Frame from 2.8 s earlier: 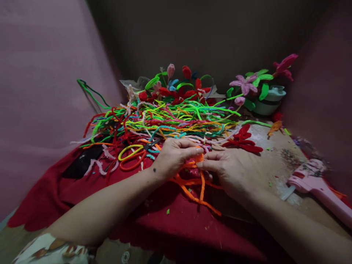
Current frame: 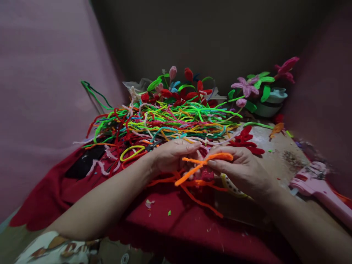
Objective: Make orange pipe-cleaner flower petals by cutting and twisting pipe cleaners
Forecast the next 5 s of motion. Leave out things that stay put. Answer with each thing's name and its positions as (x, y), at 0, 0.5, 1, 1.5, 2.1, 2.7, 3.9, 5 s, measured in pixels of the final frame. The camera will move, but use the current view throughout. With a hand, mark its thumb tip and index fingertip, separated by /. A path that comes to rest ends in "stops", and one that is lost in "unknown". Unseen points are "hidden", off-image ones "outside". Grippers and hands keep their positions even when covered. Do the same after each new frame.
orange pipe-cleaner petal: (215, 157) (217, 148) (239, 134) (258, 141) (254, 142) stops
long orange pipe cleaner: hidden hidden hidden hidden (200, 165) (193, 165) (204, 135) (174, 123)
left hand: (200, 144)/(202, 168) (200, 159)/(199, 159) (221, 138)/(214, 147) (245, 134)/(241, 130) (183, 162)/(182, 164) (172, 170)/(177, 170) (176, 166)/(181, 164) (188, 133)/(191, 139)
right hand: (209, 161)/(204, 162) (212, 150)/(216, 156) (201, 170)/(208, 183) (200, 186)/(213, 195) (226, 140)/(232, 161) (195, 187)/(188, 186) (232, 134)/(228, 135) (204, 159)/(205, 162)

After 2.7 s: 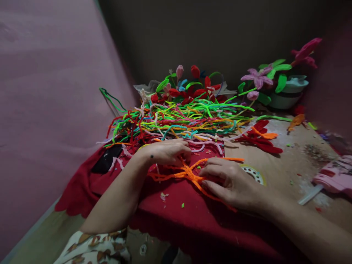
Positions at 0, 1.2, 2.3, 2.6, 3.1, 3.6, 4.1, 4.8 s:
long orange pipe cleaner: (203, 161) (214, 131) (183, 120) (183, 118) (180, 114) (182, 129) (190, 126) (191, 129)
scissors with yellow and red handles: (155, 149) (155, 149) (155, 149) (155, 149) (155, 149) (155, 147) (149, 145) (186, 147)
left hand: (183, 165)/(188, 166) (187, 160)/(191, 159) (196, 128)/(200, 134) (197, 127)/(200, 136) (179, 130)/(177, 135) (151, 154)/(151, 153) (147, 152)/(143, 152) (175, 151)/(178, 153)
right hand: (206, 181)/(199, 180) (242, 127)/(238, 129) (214, 154)/(216, 156) (214, 153)/(220, 160) (220, 147)/(222, 148) (217, 150)/(219, 150) (220, 145)/(220, 144) (220, 145)/(221, 147)

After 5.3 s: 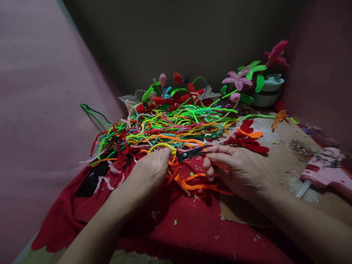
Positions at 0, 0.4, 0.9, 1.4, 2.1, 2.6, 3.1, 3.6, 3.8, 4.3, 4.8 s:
long orange pipe cleaner: (179, 139) (179, 140) (180, 140) (186, 150) (196, 167) (199, 174) (196, 167) (194, 161) (190, 160) (195, 172) (208, 177)
scissors with yellow and red handles: (176, 156) (177, 156) (176, 156) (176, 158) (179, 168) (182, 176) (181, 173) (167, 150) (161, 143) (176, 147) (157, 120)
right hand: (208, 156)/(206, 154) (207, 155)/(207, 155) (209, 154)/(211, 155) (210, 158)/(213, 162) (219, 176)/(217, 173) (219, 181)/(219, 182) (219, 176)/(218, 177) (207, 175)/(204, 175) (204, 185)/(205, 187) (201, 190)/(204, 194) (217, 178)/(203, 186)

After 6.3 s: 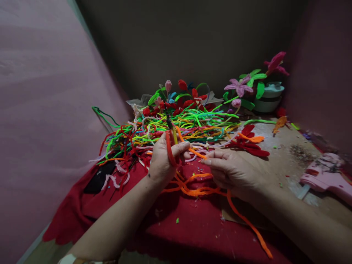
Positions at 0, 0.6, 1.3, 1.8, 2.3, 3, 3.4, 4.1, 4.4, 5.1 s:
long orange pipe cleaner: (226, 185) (228, 173) (225, 188) (225, 180) (224, 191) (231, 194) (227, 191) (225, 192) stops
scissors with yellow and red handles: (171, 132) (153, 150) (156, 155) (156, 155) (156, 155) (156, 155) (156, 155) (154, 156) (154, 153) (172, 167)
left hand: (190, 143)/(183, 141) (157, 153)/(155, 152) (194, 133)/(203, 134) (181, 124)/(196, 127) (198, 141)/(198, 138) (202, 150)/(201, 155) (196, 147)/(196, 152) (154, 156)/(154, 155) (151, 158)/(152, 159) (161, 170)/(163, 173)
right hand: (203, 160)/(211, 165) (214, 150)/(214, 153) (204, 171)/(212, 180) (209, 157)/(216, 166) (203, 166)/(211, 174) (203, 160)/(207, 167) (200, 159)/(202, 162) (202, 158)/(202, 162) (203, 157)/(202, 162) (205, 156)/(205, 160)

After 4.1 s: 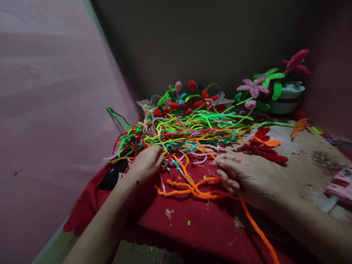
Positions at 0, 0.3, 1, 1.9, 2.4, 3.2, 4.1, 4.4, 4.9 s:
long orange pipe cleaner: (240, 198) (239, 198) (240, 196) (241, 197) (240, 200) (237, 202) (238, 201) (240, 203) (230, 184)
scissors with yellow and red handles: (164, 156) (165, 153) (183, 169) (189, 169) (189, 173) (187, 174) (150, 163) stops
left hand: (164, 156)/(164, 156) (162, 158)/(162, 159) (172, 171)/(173, 174) (176, 174)/(179, 176) (177, 180)/(181, 183) (174, 183)/(179, 183) (187, 162)/(190, 160) (213, 151)/(216, 159) (193, 134)/(190, 136)
right hand: (215, 160)/(215, 165) (216, 160)/(215, 164) (218, 159)/(219, 163) (218, 164)/(221, 168) (217, 167)/(220, 170) (213, 171)/(214, 171) (213, 162)/(211, 166) stops

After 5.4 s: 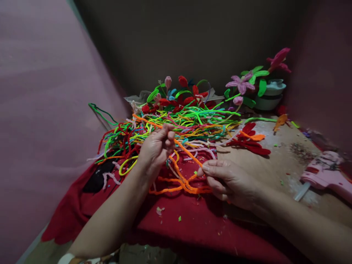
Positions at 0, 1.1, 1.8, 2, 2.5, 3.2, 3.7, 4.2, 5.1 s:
long orange pipe cleaner: (187, 152) (214, 140) (203, 157) (204, 162) (195, 157) (191, 152) (193, 148) (196, 151) (196, 157)
left hand: (174, 127)/(176, 131) (181, 136)/(186, 136) (187, 139)/(196, 140) (185, 137)/(195, 139) (194, 143)/(197, 151) (191, 140)/(195, 151) (202, 153)/(201, 159) (203, 156)/(197, 166) (196, 147)/(192, 156)
right hand: (202, 165)/(200, 175) (212, 140)/(206, 142) (205, 152)/(208, 160) (203, 161)/(209, 172) (199, 166)/(197, 173) (198, 166)/(201, 164) (197, 164)/(200, 173) (197, 165)/(202, 173) (198, 164)/(199, 172)

